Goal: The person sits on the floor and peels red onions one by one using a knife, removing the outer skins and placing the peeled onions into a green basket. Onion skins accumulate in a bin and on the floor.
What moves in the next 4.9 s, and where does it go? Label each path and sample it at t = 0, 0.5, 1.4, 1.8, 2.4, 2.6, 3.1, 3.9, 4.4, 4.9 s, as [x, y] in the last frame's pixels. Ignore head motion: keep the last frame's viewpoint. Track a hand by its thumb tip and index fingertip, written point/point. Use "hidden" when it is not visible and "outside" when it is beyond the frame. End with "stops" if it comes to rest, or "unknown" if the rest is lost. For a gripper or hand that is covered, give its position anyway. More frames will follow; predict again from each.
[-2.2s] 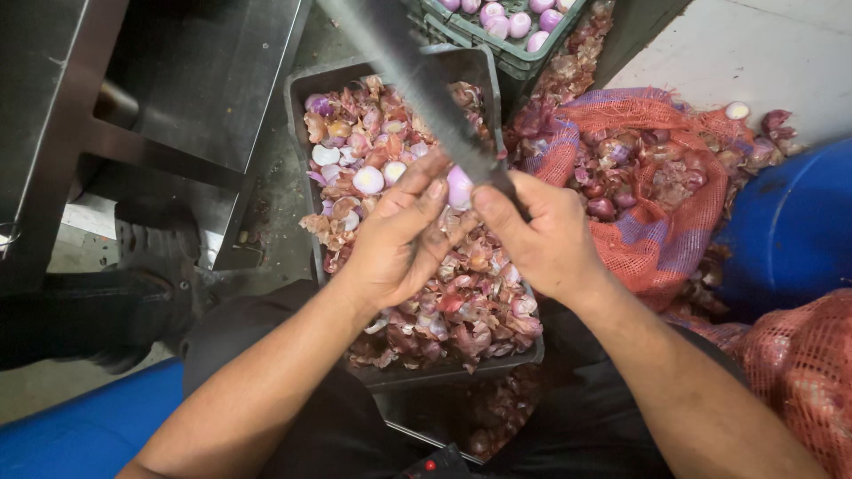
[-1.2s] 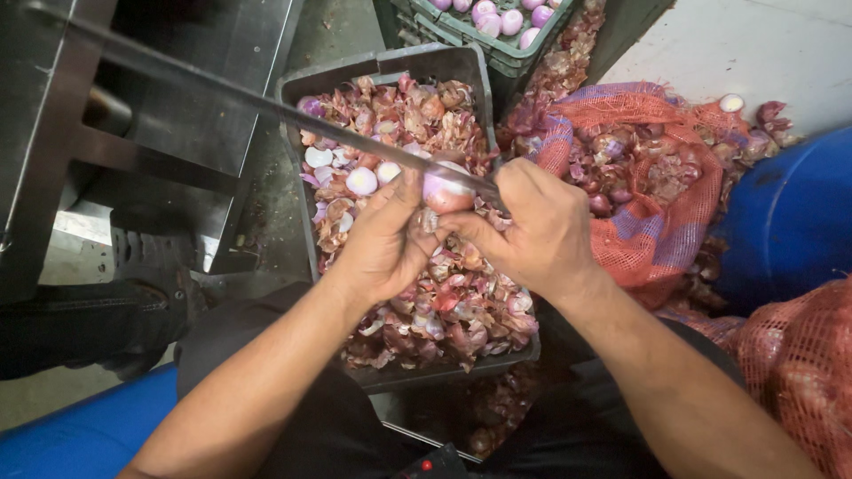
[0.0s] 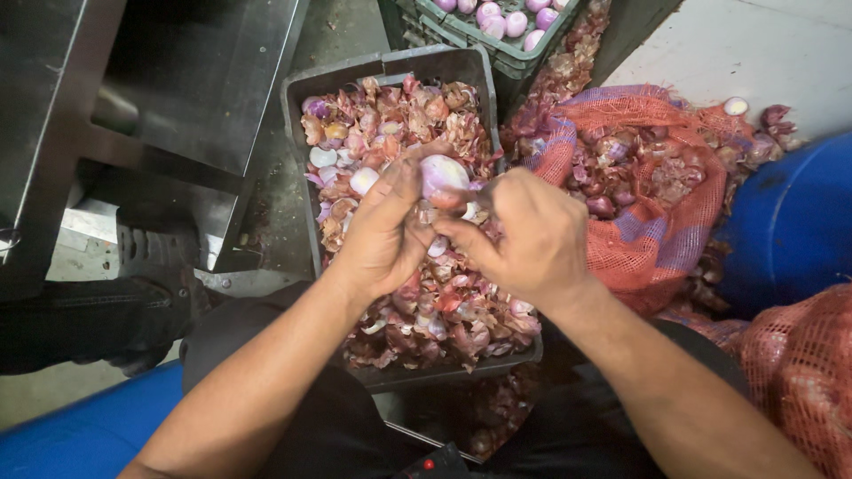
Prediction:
long steel knife: [333, 186] [286, 225] [336, 120] [313, 254] [324, 266] [354, 205] [344, 258] [326, 238] [372, 197] [325, 232]
left hand: [400, 164]/[441, 151] [399, 167]/[444, 154] [416, 178]/[438, 157] [408, 171]/[430, 170] [399, 162]/[428, 156] [411, 169]/[428, 156] [401, 163]/[425, 167] [403, 164]/[431, 167] [397, 164]/[413, 162] [408, 169]/[412, 166]
right hand: [437, 226]/[492, 208] [439, 234]/[492, 215] [438, 226]/[502, 206] [438, 234]/[485, 219] [435, 257]/[474, 241] [441, 227]/[487, 216] [436, 247]/[483, 234] [444, 224]/[495, 216] [444, 221]/[491, 222] [438, 225]/[485, 216]

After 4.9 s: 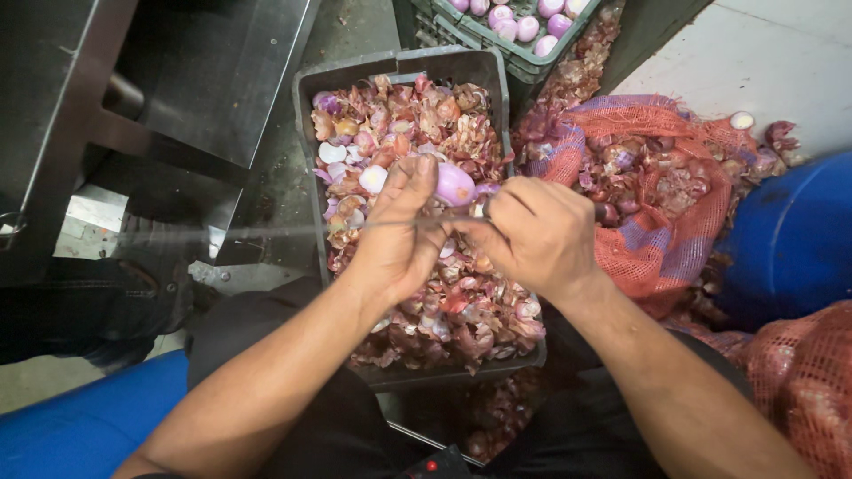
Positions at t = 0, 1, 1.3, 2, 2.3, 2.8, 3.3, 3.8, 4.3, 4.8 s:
long steel knife: [339, 228] [673, 35] [682, 64] [625, 203] [624, 200] [637, 208] [636, 17] [427, 149] [421, 159] [426, 146]
red onion: [453, 184] [431, 186] outside hidden hidden hidden hidden hidden hidden hidden
red onion: hidden hidden hidden hidden hidden hidden [496, 216] [439, 246] [427, 236] [445, 256]
left hand: [423, 168]/[427, 165] [407, 157]/[431, 175] outside [564, 234]/[548, 227] [597, 221]/[604, 200] [576, 231]/[588, 205] [481, 193]/[485, 166] [444, 250]/[458, 227] [430, 249]/[451, 198] [442, 276]/[467, 217]
right hand: [453, 224]/[499, 218] [668, 82]/[631, 123] [685, 110]/[650, 111] [560, 141]/[554, 143] [565, 174]/[562, 172] [540, 171]/[547, 163] [658, 149]/[644, 152] [488, 269]/[485, 288] [481, 276]/[488, 286] [485, 274]/[494, 287]

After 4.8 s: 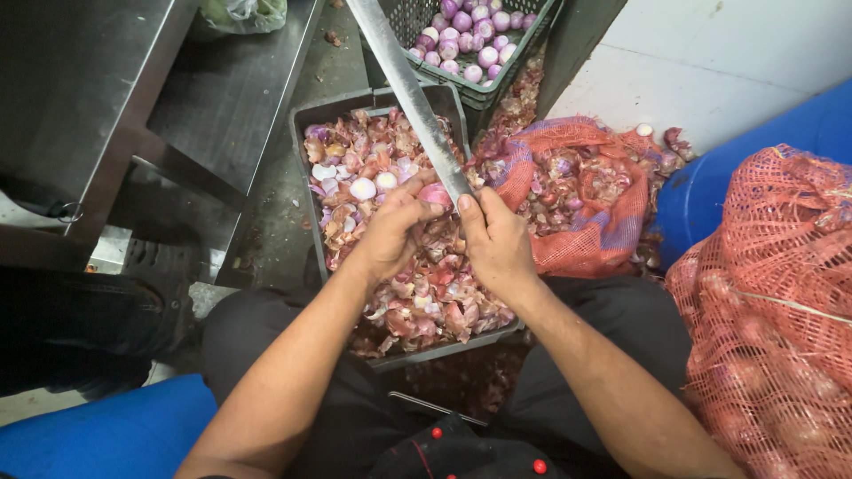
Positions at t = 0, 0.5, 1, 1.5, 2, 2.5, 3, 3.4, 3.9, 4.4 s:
long steel knife: [417, 113] [399, 130] [446, 140] [438, 123] [414, 142] [429, 122] [411, 141] [384, 157] [352, 170] [408, 137]
red onion: [434, 198] [439, 198] [446, 192] [382, 163] [365, 170] [395, 189] [405, 206] [390, 202] [399, 198] [393, 160]
left hand: [433, 208]/[447, 172] [434, 200]/[443, 178] [427, 188]/[446, 180] [407, 184]/[383, 139] [386, 164]/[365, 154] [395, 173]/[401, 176] [387, 166]/[419, 186] [376, 165]/[402, 173] [389, 176]/[404, 184] [405, 180]/[391, 140]
right hand: [463, 198]/[471, 215] [453, 214]/[461, 224] [473, 198]/[462, 211] [477, 181]/[473, 224] [465, 193]/[471, 207] [460, 189]/[454, 201] [446, 202]/[435, 223] [433, 219]/[427, 239] [450, 215]/[423, 249] [469, 186]/[450, 212]

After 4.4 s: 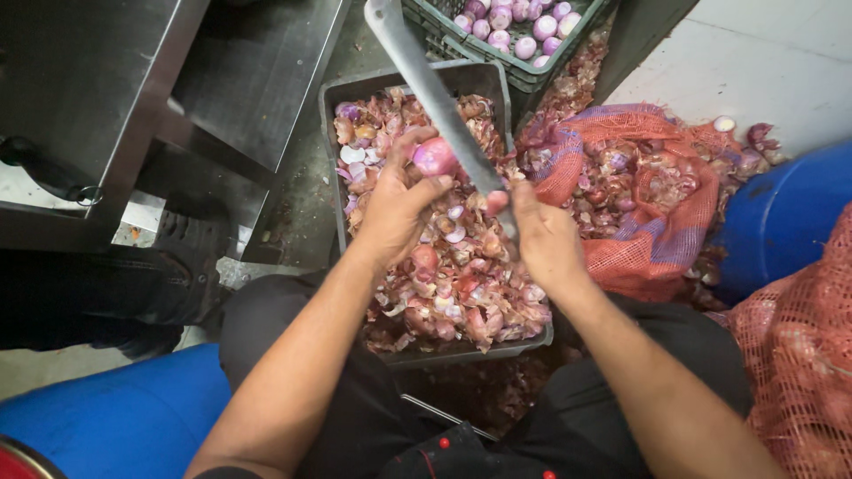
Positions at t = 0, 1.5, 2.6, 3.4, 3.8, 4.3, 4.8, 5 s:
long steel knife: [453, 129] [364, 232] [401, 221] [369, 217] [459, 119] [378, 216] [430, 135] [419, 143]
red onion: [434, 157] [463, 182] [473, 187] [472, 186] [479, 202] [471, 190] [479, 208] [479, 212]
left hand: [446, 182]/[433, 132] [449, 191]/[466, 152] [462, 214]/[472, 162] [470, 220]/[466, 159] [475, 236]/[479, 171] [471, 223]/[466, 163] [470, 241]/[483, 183] [471, 240]/[483, 181]
right hand: [518, 191]/[491, 216] [466, 252]/[499, 239] [476, 242]/[515, 236] [473, 249]/[509, 248] [504, 212]/[507, 207] [480, 248]/[498, 248] [484, 239]/[497, 218] [485, 238]/[496, 227]

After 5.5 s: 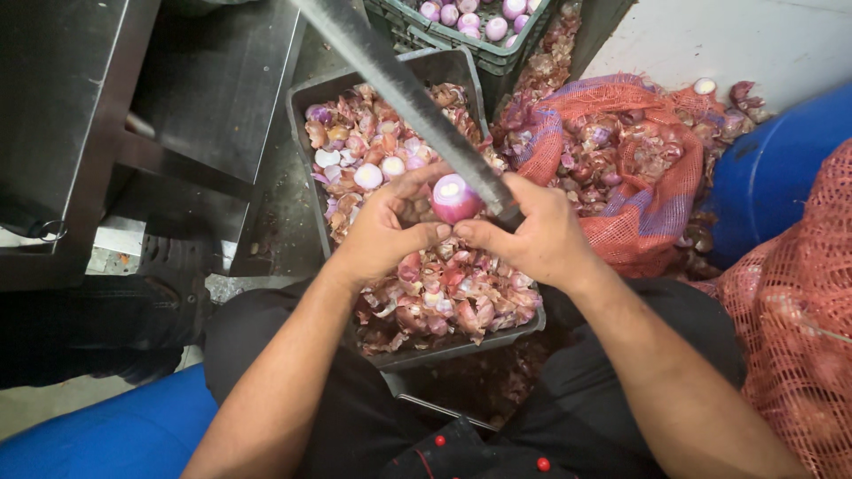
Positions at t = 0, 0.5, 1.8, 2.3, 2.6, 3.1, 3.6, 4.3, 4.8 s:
long steel knife: [419, 110] [399, 124] [403, 117] [433, 111] [443, 110] [369, 148] [449, 111] [495, 96] [507, 32]
red onion: [457, 198] [455, 201] [451, 194] [448, 192] [454, 195] [455, 179] [455, 196] [391, 156] [424, 129]
left hand: [444, 230]/[453, 167] [447, 234]/[450, 176] [445, 225]/[446, 168] [447, 223]/[446, 163] [451, 227]/[452, 166] [440, 214]/[445, 157] [440, 222]/[447, 167] [381, 161]/[398, 147] [435, 127]/[431, 121]
right hand: [461, 229]/[479, 197] [472, 215]/[469, 211] [474, 215]/[473, 212] [463, 226]/[472, 194] [465, 221]/[463, 205] [465, 226]/[467, 220] [470, 218]/[468, 206] [487, 192]/[491, 192] [503, 138]/[530, 91]

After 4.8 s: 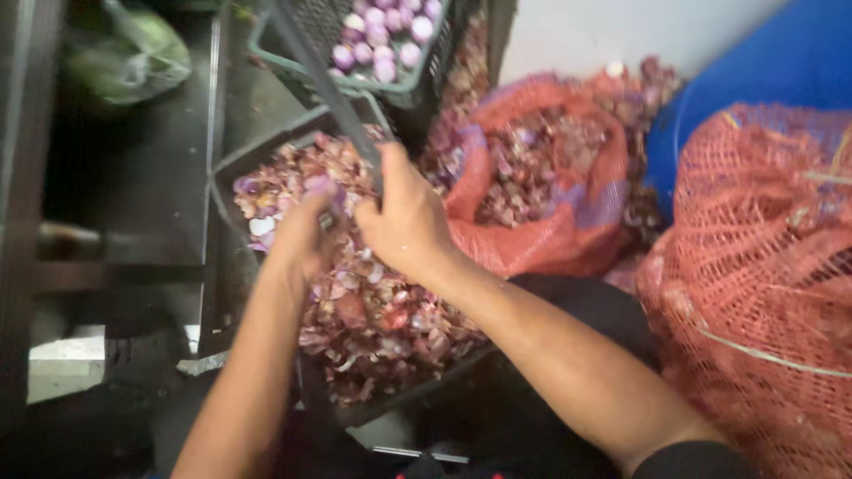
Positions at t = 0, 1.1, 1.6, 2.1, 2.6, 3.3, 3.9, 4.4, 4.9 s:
long steel knife: [339, 106] hidden hidden hidden [389, 100] [269, 156] [290, 165] [267, 185] [305, 165]
red onion: hidden hidden hidden hidden [453, 193] [307, 233] [313, 223] [337, 223] [332, 231]
left hand: [330, 186]/[327, 180] [474, 218]/[456, 190] [475, 206]/[465, 178] [482, 222]/[470, 182] [443, 198]/[442, 189] [307, 236]/[305, 207] [309, 232]/[316, 190] [333, 234]/[338, 209] [314, 242]/[339, 206]
right hand: [369, 198]/[380, 151] [412, 150]/[425, 121] unknown

